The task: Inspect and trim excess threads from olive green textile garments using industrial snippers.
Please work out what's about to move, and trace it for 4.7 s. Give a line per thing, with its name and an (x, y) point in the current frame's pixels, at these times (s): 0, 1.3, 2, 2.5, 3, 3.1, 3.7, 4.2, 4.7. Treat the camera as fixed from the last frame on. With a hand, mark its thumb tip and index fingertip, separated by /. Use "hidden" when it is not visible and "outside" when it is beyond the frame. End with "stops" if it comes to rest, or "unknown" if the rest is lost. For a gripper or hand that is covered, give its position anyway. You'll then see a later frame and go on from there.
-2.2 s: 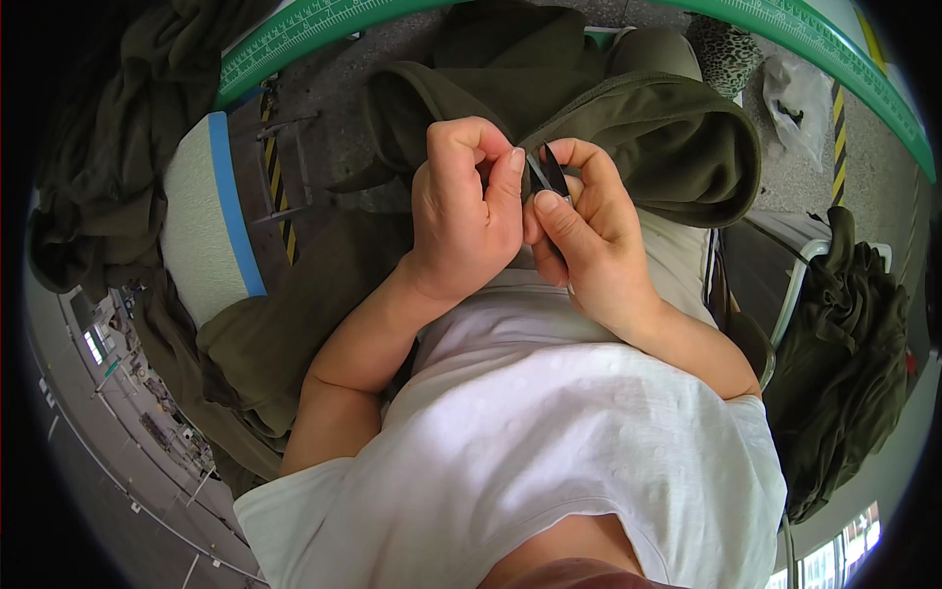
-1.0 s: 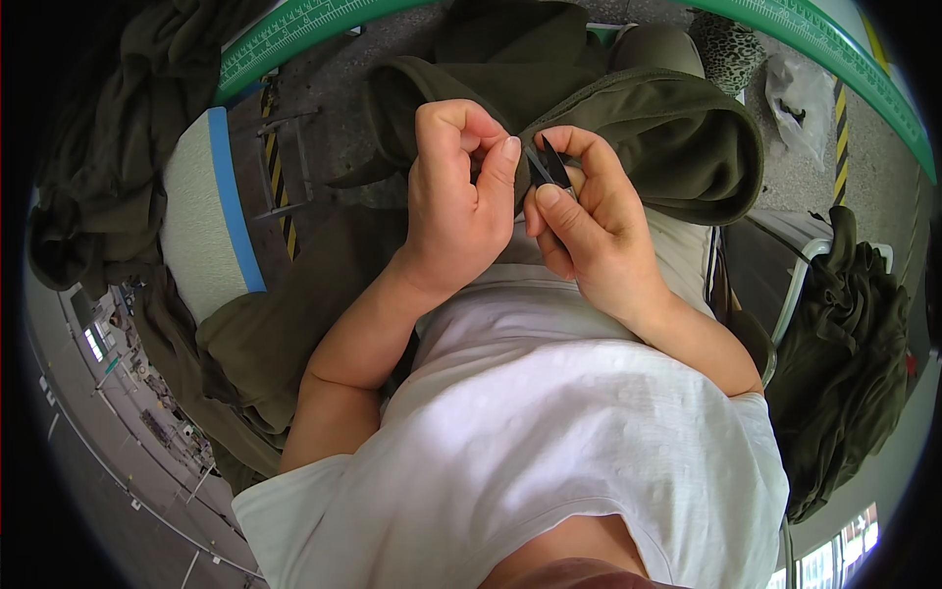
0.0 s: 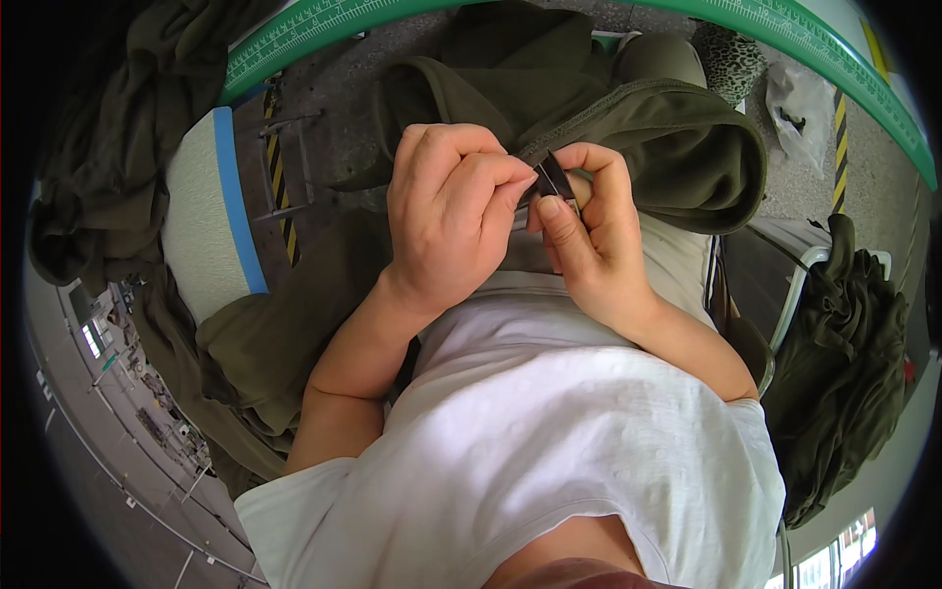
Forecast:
left hand: (514, 173)/(514, 170) (514, 153)/(521, 155) (510, 154)/(520, 156) (517, 150)/(527, 153) (521, 151)/(527, 155) (521, 152)/(527, 157) (524, 165)/(523, 157) (522, 150)/(522, 162) (526, 149)/(527, 165)

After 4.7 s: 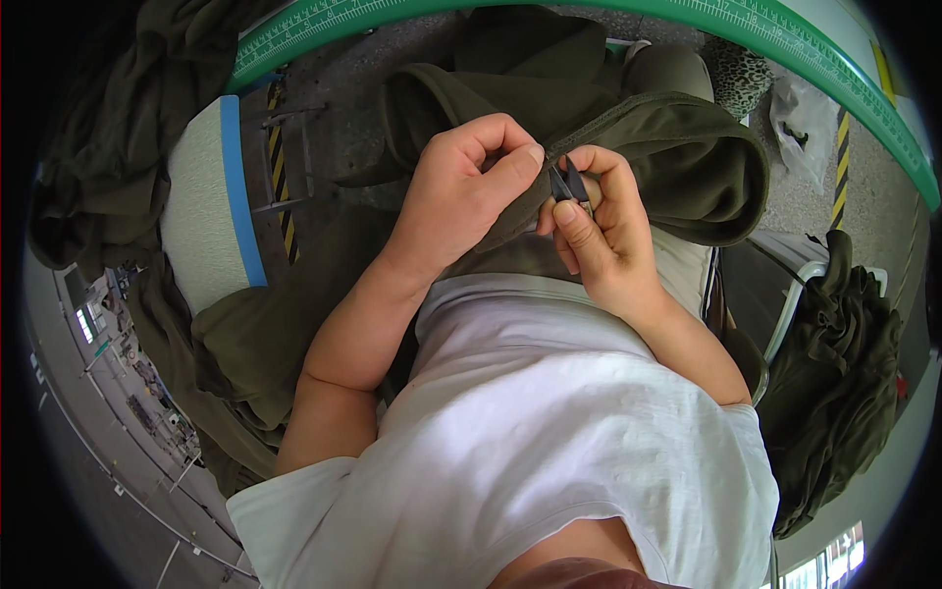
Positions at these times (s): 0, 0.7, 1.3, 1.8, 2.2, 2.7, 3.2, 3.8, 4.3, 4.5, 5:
olive green garment: (577, 113) (581, 111) (588, 114) stops
left hand: (536, 155)/(537, 171) (540, 156)/(535, 170) (524, 148)/(513, 163) (532, 153)/(517, 168) (532, 156)/(515, 173) (525, 143)/(517, 168) (531, 154)/(518, 171) (527, 155)/(514, 172) (521, 151)/(514, 167) (521, 150)/(519, 169) (524, 148)/(521, 168)
right hand: (557, 204)/(561, 164) (559, 192)/(561, 158) (559, 189)/(547, 183) (560, 185)/(549, 185) unknown

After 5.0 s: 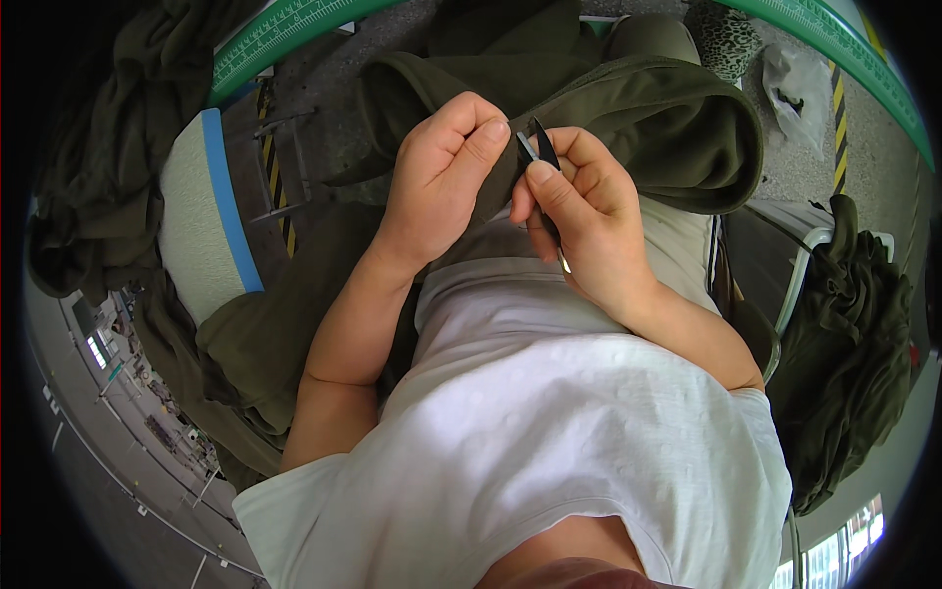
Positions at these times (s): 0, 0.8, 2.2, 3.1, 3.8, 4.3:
left hand: (500, 126)/(500, 147) (508, 128)/(505, 147) (513, 129)/(500, 132) (511, 144)/(506, 136) (510, 136)/(507, 142) (502, 137)/(504, 144)

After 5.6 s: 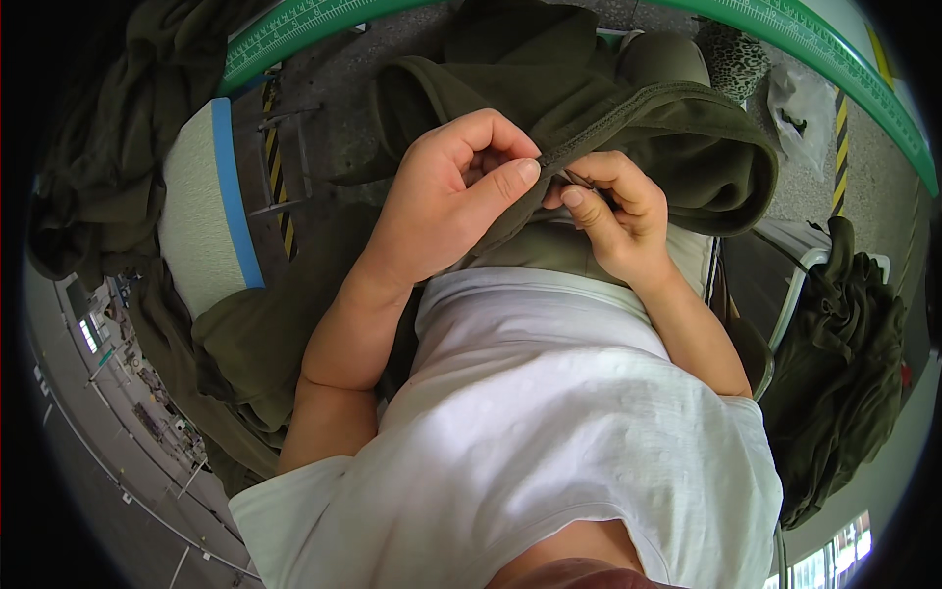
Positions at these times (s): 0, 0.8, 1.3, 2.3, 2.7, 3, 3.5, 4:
black thread snippers: (580, 184) (555, 171) (562, 165) stops
left hand: (535, 168)/(532, 164) (516, 134)/(504, 146) (531, 140)/(516, 157) (532, 143)/(520, 160) (527, 139)/(522, 162) (530, 136)/(527, 159) (537, 146)/(532, 164) (529, 139)/(532, 163)
right hand: (562, 193)/(559, 175) (552, 176)/(536, 180) (560, 173)/(546, 181) (567, 171)/(553, 180) stops

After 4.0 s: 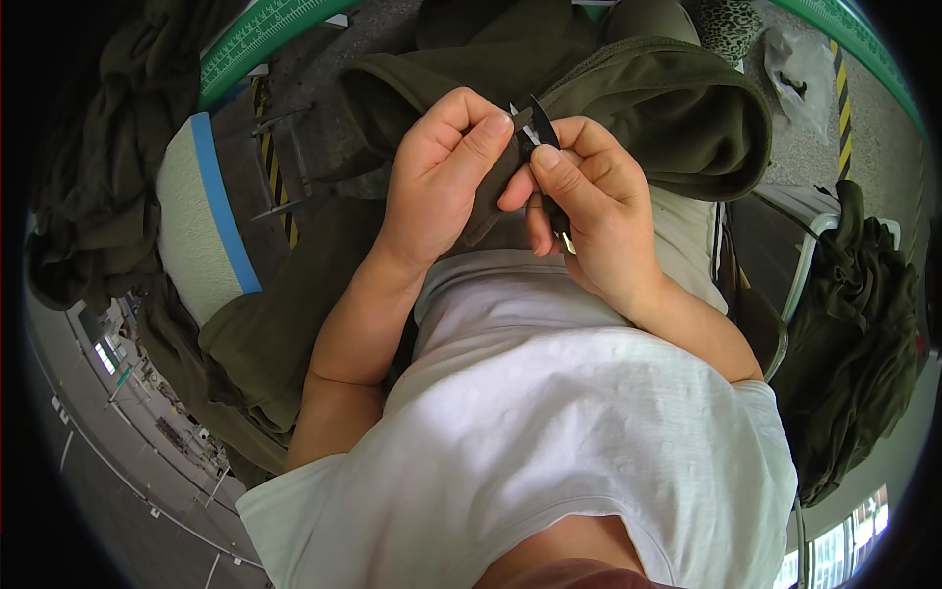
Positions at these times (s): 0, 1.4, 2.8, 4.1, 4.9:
olive green garment: (562, 69) (556, 71) (553, 73) (551, 77) (550, 86)
left hand: (497, 115)/(504, 139) (504, 131)/(496, 135) (487, 114)/(491, 138) (493, 101)/(493, 115) (497, 110)/(500, 123)

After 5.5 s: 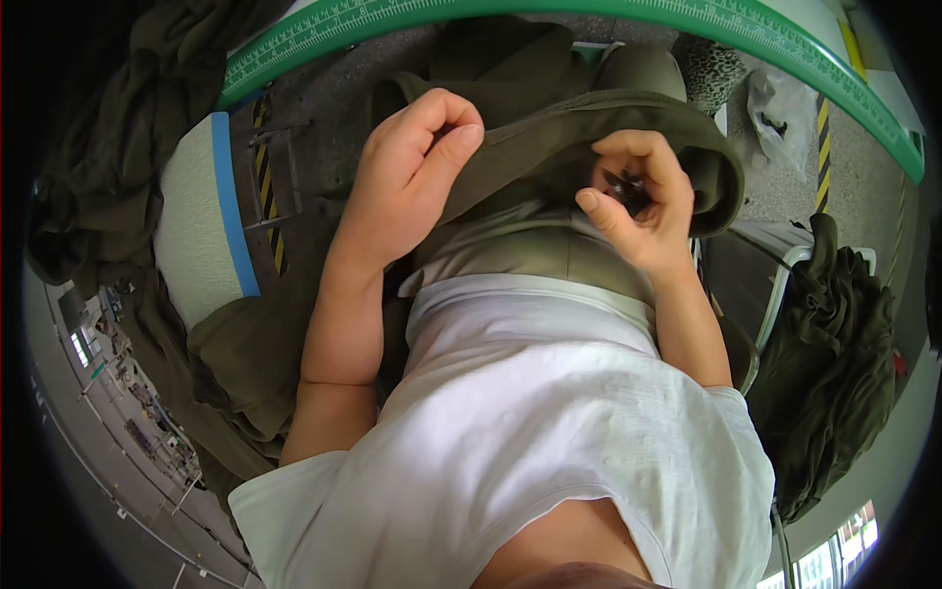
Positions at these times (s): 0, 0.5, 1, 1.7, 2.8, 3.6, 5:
black thread snippers: (629, 191) (747, 134) outside outside (692, 47) outside outside
olive green garment: (552, 125) (440, 97) outside (413, 10) outside outside outside
right hand: (589, 183)/(596, 156) (701, 180)/(686, 106) outside unknown

